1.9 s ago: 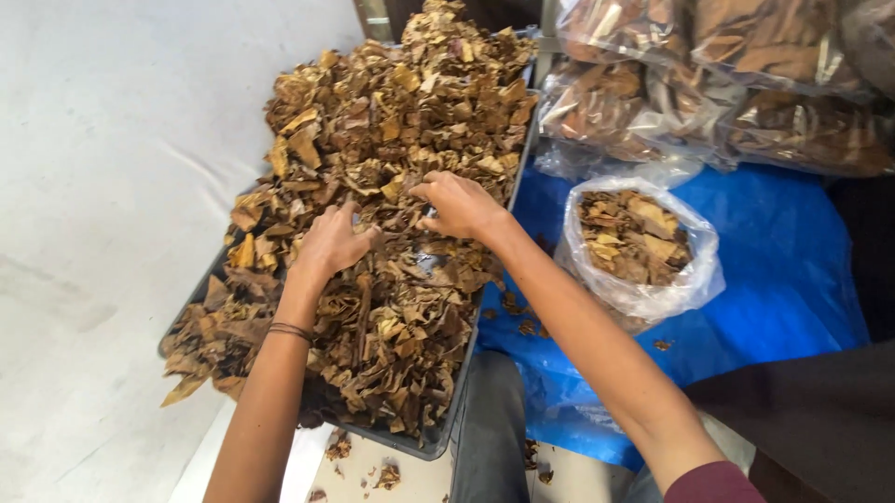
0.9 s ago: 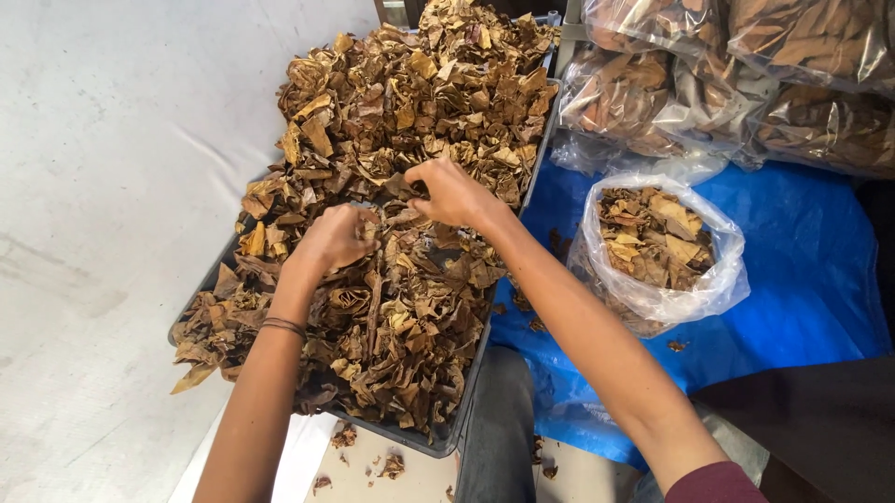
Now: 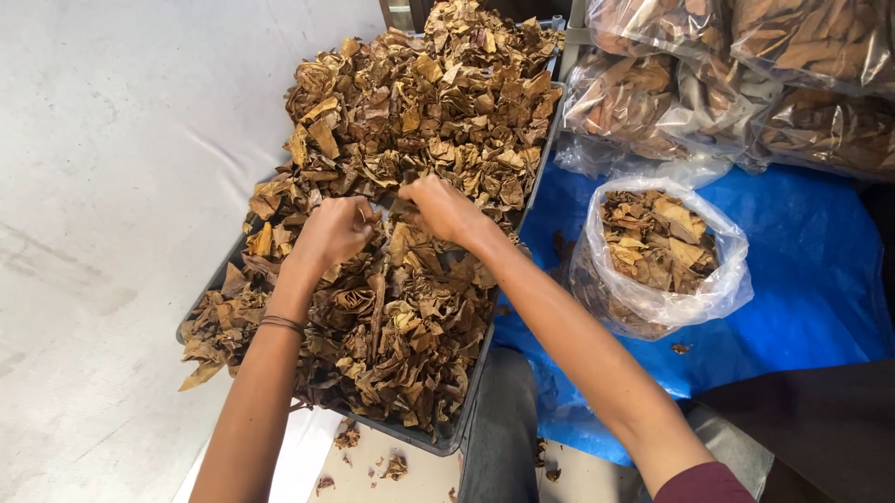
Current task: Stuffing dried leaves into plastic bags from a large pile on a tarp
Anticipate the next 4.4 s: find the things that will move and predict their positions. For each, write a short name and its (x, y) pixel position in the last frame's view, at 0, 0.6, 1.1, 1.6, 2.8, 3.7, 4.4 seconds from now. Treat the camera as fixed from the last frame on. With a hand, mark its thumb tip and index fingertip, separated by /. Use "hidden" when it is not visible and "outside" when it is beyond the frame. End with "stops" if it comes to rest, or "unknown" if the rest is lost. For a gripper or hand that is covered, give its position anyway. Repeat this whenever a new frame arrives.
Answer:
open clear plastic bag of dried leaves: (660, 256) (660, 256) (660, 256) (660, 256) (677, 272) stops
small bunch of dark dried leaves: (396, 210) (467, 139) (668, 165) (723, 225) hidden hidden hidden
left hand: (371, 233)/(370, 224) (422, 189)/(420, 179) (625, 199)/(626, 189) (698, 240)/(697, 224) (706, 283)/(722, 279) (720, 281)/(733, 299) (754, 292)/(746, 264)
right hand: (416, 220)/(405, 209) (461, 159)/(459, 146) (674, 200)/(679, 188) (726, 254)/(730, 213) (779, 250)/(793, 236) (784, 238)/(774, 242) (773, 230)/(768, 238)

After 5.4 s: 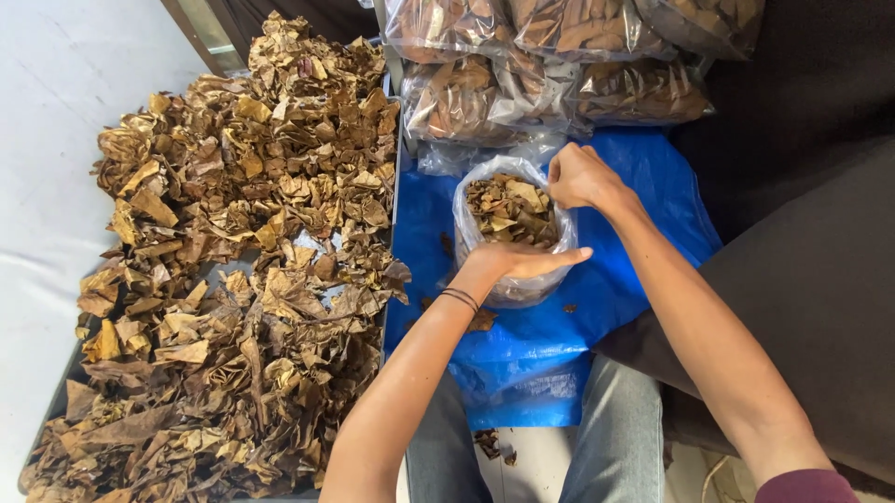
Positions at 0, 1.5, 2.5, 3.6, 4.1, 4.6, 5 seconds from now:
bunch of broad tan dried leaves: hidden hidden hidden hidden (271, 279) (252, 277) (226, 241)
left hand: (586, 244)/(563, 252) (492, 205)/(500, 194) (457, 203)/(469, 193) (243, 296)/(241, 270) (252, 320)/(248, 300) (230, 304)/(230, 297) (210, 270)/(205, 261)
right hand: (559, 188)/(555, 194) (555, 203)/(563, 178) (536, 185)/(545, 169) (349, 248)/(353, 220) (337, 255)/(324, 244) (316, 242)/(310, 237) (308, 211)/(299, 203)

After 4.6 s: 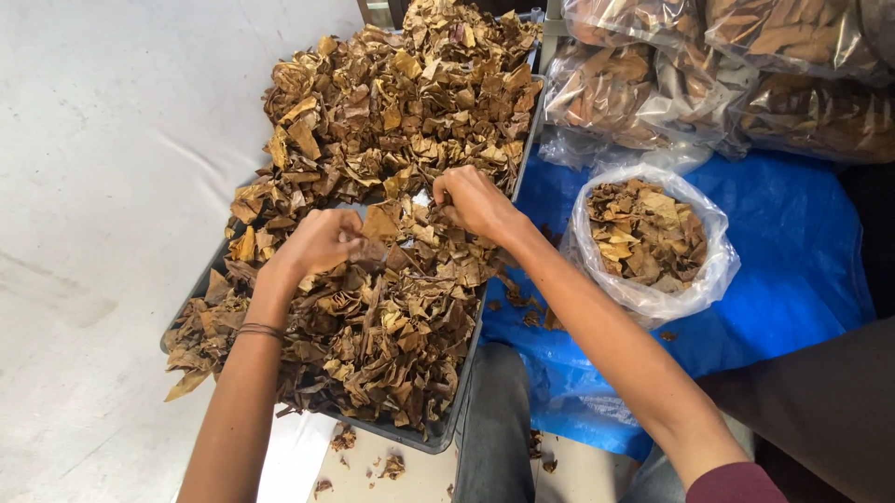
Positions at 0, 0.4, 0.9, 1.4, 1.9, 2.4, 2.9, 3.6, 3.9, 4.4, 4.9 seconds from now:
open clear plastic bag of dried leaves: (652, 245) (652, 245) (652, 245) (652, 245) (652, 245) (652, 245) (652, 245) (641, 256) stops
bunch of broad tan dried leaves: (385, 229) (374, 190) (561, 153) (694, 236) (695, 253) (703, 265) (697, 265) (688, 265) hidden hidden hidden
left hand: (360, 249)/(360, 243) (354, 214)/(352, 205) (536, 181)/(533, 171) (671, 244)/(668, 234) (652, 262)/(668, 247) (687, 304)/(690, 278) (664, 305)/(688, 283) (659, 289)/(675, 266) (664, 296)/(670, 281) (657, 272)/(656, 276) (670, 256)/(647, 281)
right hand: (448, 210)/(445, 204) (453, 179)/(448, 169) (620, 160)/(620, 147) (724, 268)/(714, 258) (737, 261)/(714, 237) (731, 259)/(720, 248) (720, 263)/(710, 250) (711, 302)/(685, 271) (700, 287)/(683, 273) (700, 307)/(692, 287) (669, 273)/(715, 294)

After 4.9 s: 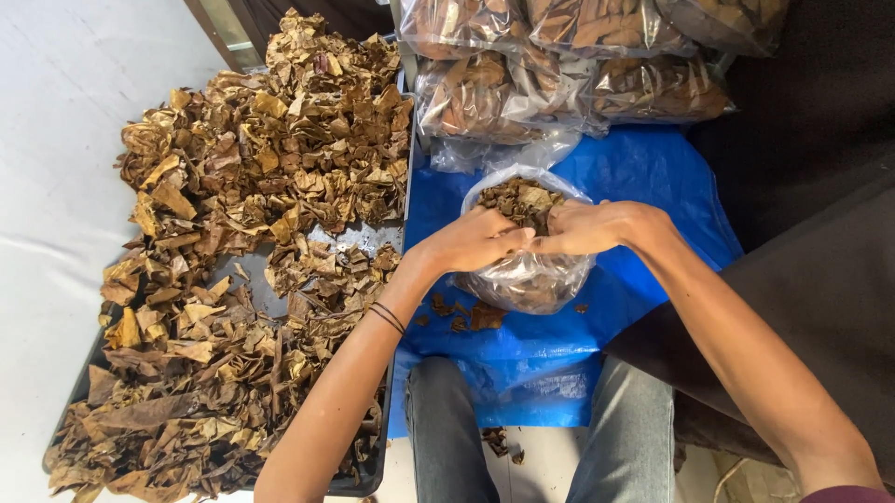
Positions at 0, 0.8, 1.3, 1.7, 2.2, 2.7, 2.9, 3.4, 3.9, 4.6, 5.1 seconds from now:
left hand: (523, 235)/(514, 261) (541, 276)/(509, 241) (538, 279)/(506, 239) (530, 258)/(508, 232) (518, 232)/(511, 221) (514, 232)/(512, 225) (520, 232)/(516, 227) (530, 233)/(516, 220) (532, 228)/(516, 218) (554, 230)/(534, 207) (552, 237)/(539, 218)
right hand: (531, 249)/(578, 258) (531, 228)/(560, 255) (530, 231)/(559, 246) (561, 225)/(553, 231) (577, 185)/(582, 185) (587, 181)/(591, 191) (582, 184)/(577, 191) (598, 167)/(591, 167) (562, 154)/(566, 143) (543, 153)/(542, 150) (540, 155)/(542, 155)

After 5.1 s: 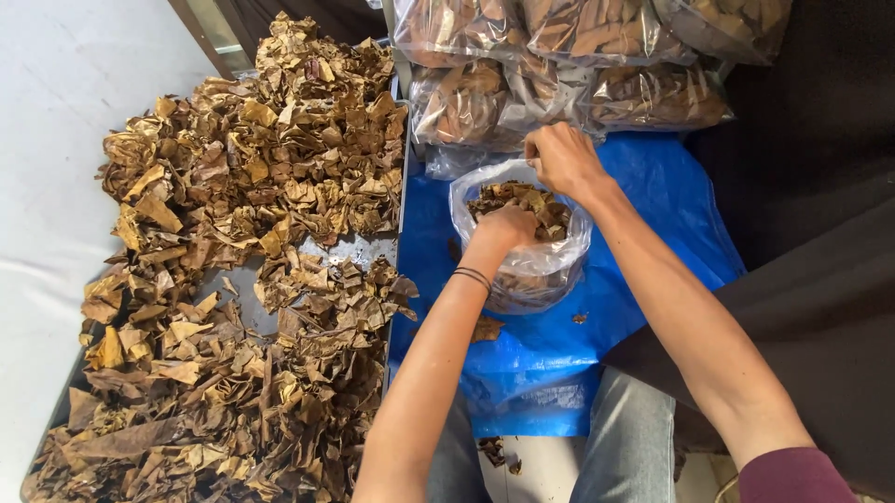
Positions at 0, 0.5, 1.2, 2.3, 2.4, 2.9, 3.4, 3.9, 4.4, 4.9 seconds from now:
left hand: (545, 244)/(531, 225) (524, 227)/(521, 228) (527, 209)/(527, 220) (542, 241)/(528, 223) (552, 241)/(530, 221) (565, 238)/(550, 206) (549, 200)/(561, 191) (483, 251)/(451, 256) (480, 252)/(445, 240) (482, 247)/(446, 226)
right hand: (534, 163)/(535, 163) (554, 173)/(556, 163) (589, 212)/(599, 185) (591, 224)/(583, 214) (594, 220)/(586, 209) (591, 227)/(603, 198) (584, 228)/(600, 198) (590, 231)/(607, 215) (595, 215)/(617, 199) (569, 230)/(560, 221)

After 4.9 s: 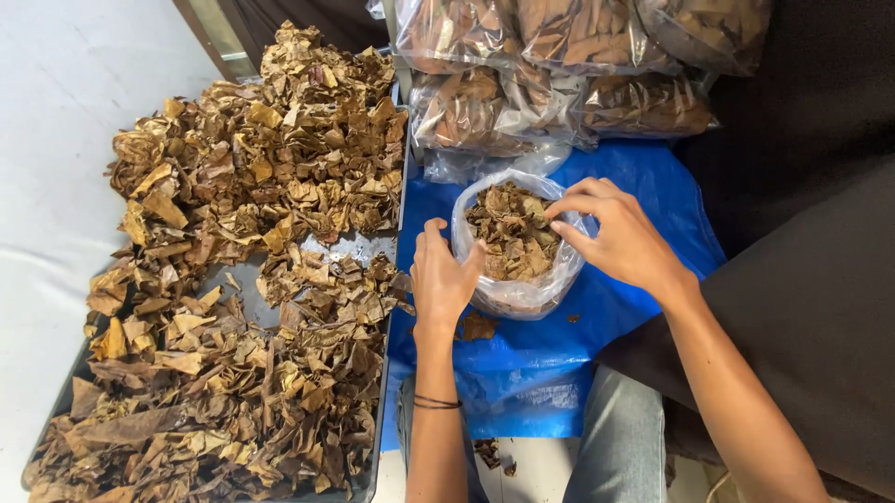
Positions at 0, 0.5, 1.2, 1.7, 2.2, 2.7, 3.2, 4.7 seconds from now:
small bunch of golden dried leaves: hidden hidden hidden (268, 358) (254, 321) (259, 298) (406, 230) (541, 253)
left hand: (476, 244)/(441, 225) (380, 207)/(349, 194) (264, 421)/(260, 364) (257, 413)/(257, 373) (235, 404)/(236, 355) (235, 400)/(245, 351) (314, 333)/(320, 298) (525, 262)/(520, 278)
right hand: (560, 227)/(551, 218) (415, 218)/(411, 209) (308, 408)/(277, 374) (274, 365)/(269, 361) (270, 321)/(248, 323) (271, 296)/(262, 298) (413, 213)/(402, 201) (554, 260)/(543, 270)

